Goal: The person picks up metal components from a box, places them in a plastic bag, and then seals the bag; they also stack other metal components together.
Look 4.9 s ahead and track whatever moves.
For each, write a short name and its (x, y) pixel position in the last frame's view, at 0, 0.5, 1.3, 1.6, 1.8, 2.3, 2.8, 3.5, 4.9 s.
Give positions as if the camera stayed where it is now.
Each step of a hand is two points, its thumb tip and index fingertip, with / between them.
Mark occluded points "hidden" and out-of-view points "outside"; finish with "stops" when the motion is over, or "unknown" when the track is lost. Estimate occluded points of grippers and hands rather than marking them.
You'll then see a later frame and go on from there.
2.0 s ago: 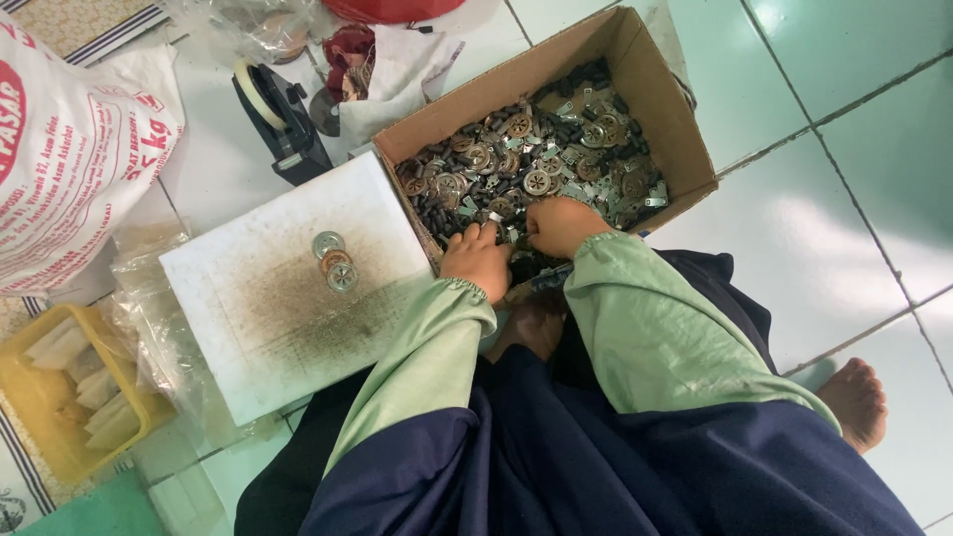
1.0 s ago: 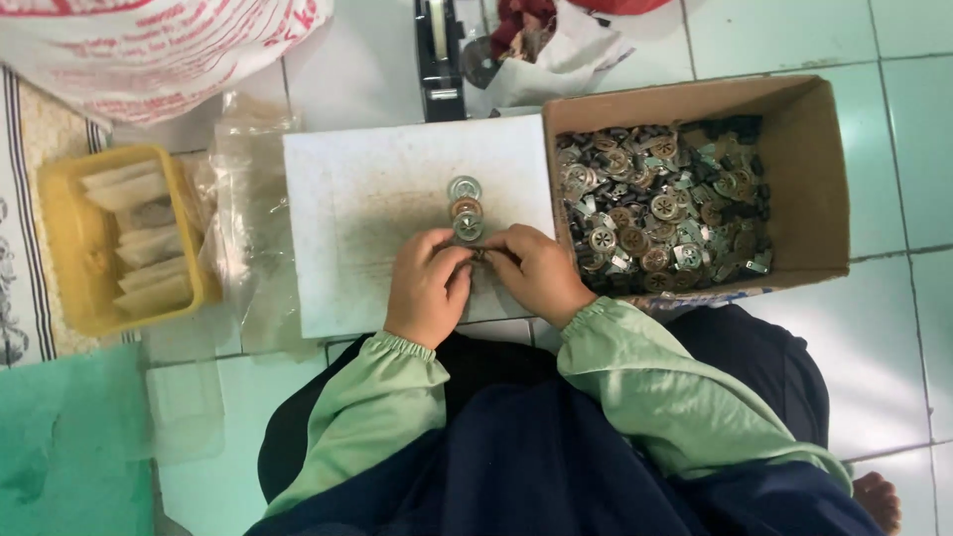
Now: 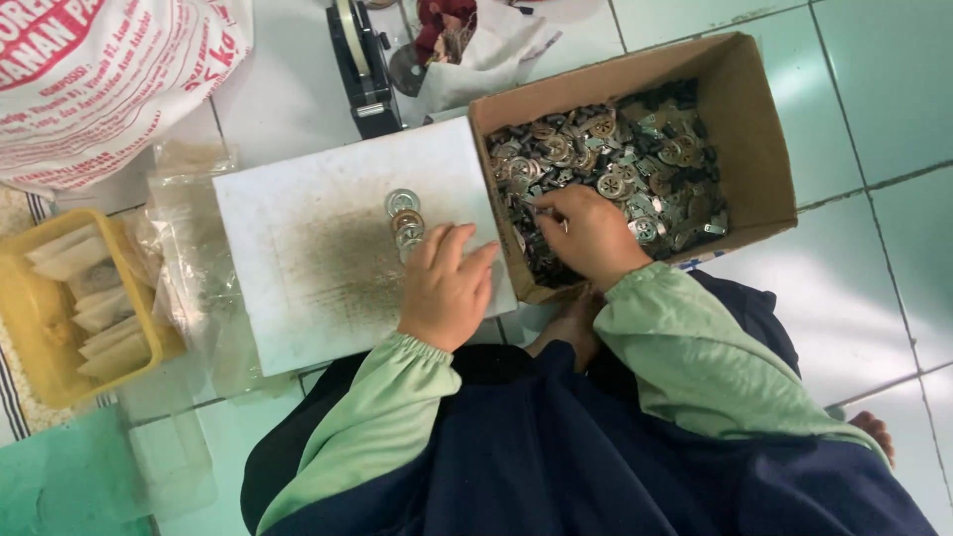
silver metal wheel disc: hidden (542, 227) (471, 259) (427, 263) (424, 261) (430, 266) (421, 271) stops
bronze-tinted metal wheel disc: hidden hidden hidden hidden hidden hidden (582, 224) (579, 221) (427, 198)
left hand: (484, 263)/(494, 247) (531, 250)/(523, 246) (470, 312)/(472, 273) (422, 315)/(417, 283) (422, 306)/(419, 276) (448, 305)/(441, 276) (561, 250)/(560, 239) (570, 243)/(581, 227) (420, 253)/(427, 207)
right hand: (541, 218)/(536, 200) (558, 227)/(548, 218) (486, 263)/(477, 244) (433, 270)/(424, 250) (434, 263)/(427, 241) (446, 262)/(436, 247) (596, 227)/(594, 215) (594, 217)/(589, 215) (440, 200)/(434, 184)

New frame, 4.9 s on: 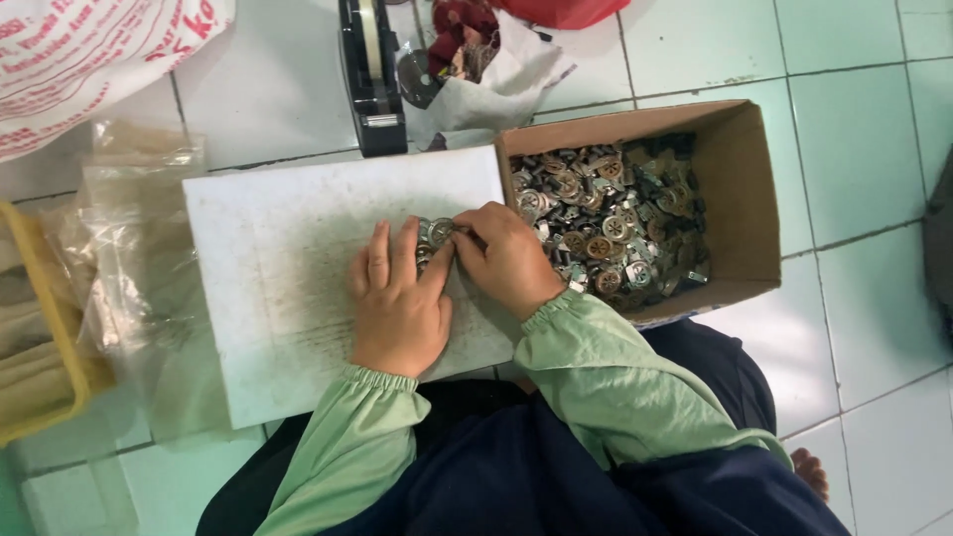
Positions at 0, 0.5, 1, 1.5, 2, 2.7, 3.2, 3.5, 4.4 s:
copper metal wheel disc: hidden hidden (597, 250) (518, 278) (448, 251) (455, 257) stops
silver metal wheel disc: hidden hidden hidden hidden hidden hidden (605, 229) (610, 232) (456, 272)
left hand: (434, 293)/(447, 245) (583, 321)/(592, 296) (571, 254)/(574, 242) (502, 296)/(501, 276) (430, 287)/(444, 262) (552, 293)/(562, 277) (573, 266)/(587, 233) (585, 271)/(598, 239) (440, 322)/(454, 284)
right hand: (457, 235)/(451, 218) (636, 253)/(630, 238) (603, 259)/(596, 248) (529, 285)/(527, 273) (467, 251)/(460, 233) (612, 245)/(613, 228) (605, 238)/(607, 219) (612, 236)/(610, 219) (473, 274)/(464, 257)

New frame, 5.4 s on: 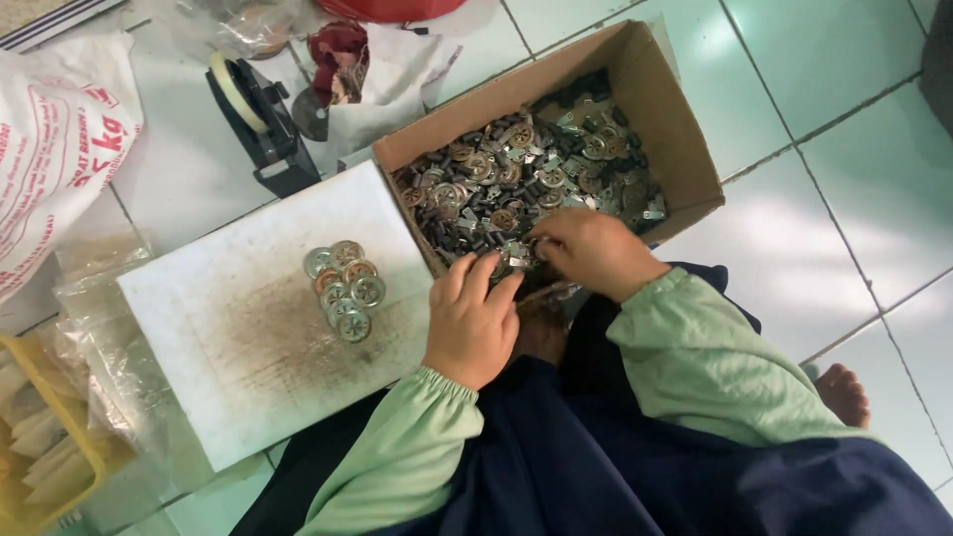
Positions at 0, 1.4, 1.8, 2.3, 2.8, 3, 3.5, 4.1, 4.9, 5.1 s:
silver metal wheel disc: hidden (492, 267) (380, 311) (368, 304) stops
brownish metal wheel disc: hidden hidden hidden hidden hidden hidden (497, 218) (493, 223) (363, 315) (367, 317)
left hand: (505, 301)/(517, 276) (479, 283)/(474, 261) (361, 349)/(357, 324) (370, 341)/(368, 313) (480, 311)/(484, 285) (500, 266)/(494, 255) (477, 288)/(469, 290) (487, 274)/(493, 252) (380, 353)/(366, 322) (382, 352)/(371, 320)
right hand: (544, 249)/(533, 231) (515, 258)/(508, 254) (393, 298)/(386, 293) (387, 291)/(379, 277) (538, 238)/(527, 220) (544, 227)/(537, 217) (496, 249)/(498, 252) (513, 239)/(497, 205) (382, 309)/(366, 297) (385, 308)/(372, 295)

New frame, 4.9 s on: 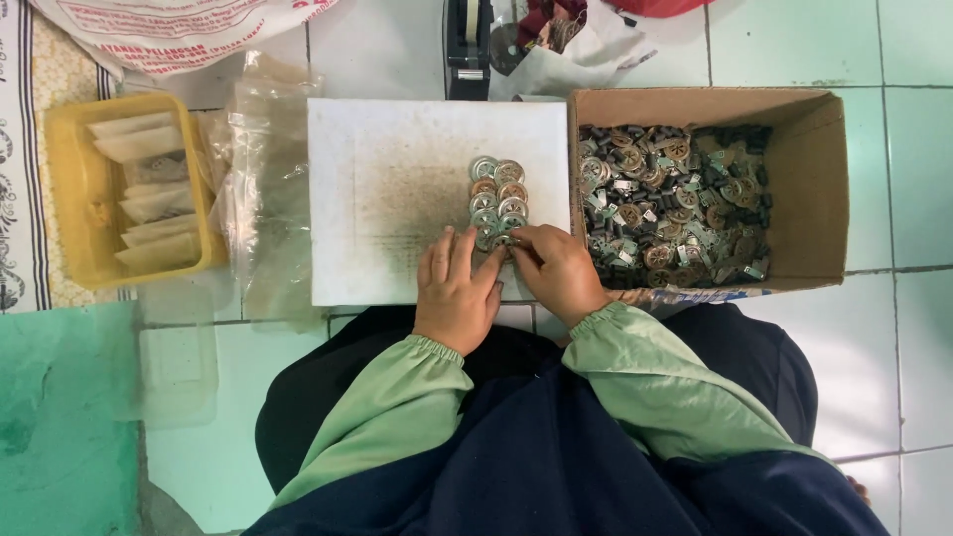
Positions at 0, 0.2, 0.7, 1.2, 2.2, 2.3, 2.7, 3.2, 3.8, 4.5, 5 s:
small clear plastic bag: hidden hidden hidden hidden (283, 287) (278, 290) (276, 343) (460, 436) (638, 475) (594, 461) (549, 463)
left hand: (498, 282)/(501, 250) (498, 281)/(503, 250) (508, 313)/(508, 283) (448, 393)/(444, 361) (307, 341)/(290, 318) (305, 344)/(281, 318) (275, 345)/(275, 339) (467, 455)/(470, 453) outside/(584, 483) (514, 432)/(524, 410) (506, 462)/(507, 461)
right hand: (517, 245)/(509, 229) (516, 246)/(512, 230) (519, 287)/(520, 271) (472, 361)/(458, 342) (292, 298)/(299, 287) (288, 301)/(296, 293) (287, 348)/(286, 345) (527, 465)/(518, 436) outside/(633, 527) outside/(660, 529) (590, 517)/(584, 512)

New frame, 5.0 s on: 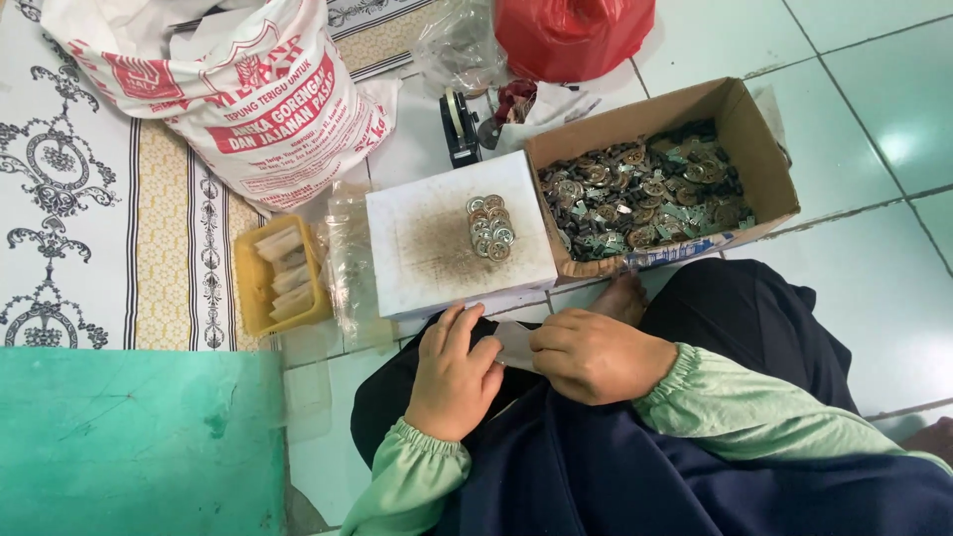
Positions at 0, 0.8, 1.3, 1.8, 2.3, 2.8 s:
brownish metal wheel disc: (497, 250) (502, 252) (478, 312) hidden hidden hidden
small clear plastic bag: (514, 345) (491, 347) (478, 328) (479, 330) (498, 324) (498, 311)
left hand: (492, 358)/(491, 354) (467, 337)/(471, 338) (455, 325)/(467, 307) (446, 337)/(465, 307) (468, 328)/(482, 300) (469, 316)/(483, 288)
right hand: (542, 371)/(537, 367) (499, 262)/(507, 242) (490, 310)/(479, 313) (487, 350)/(481, 342) (516, 243)/(512, 233) (511, 246)/(509, 230)

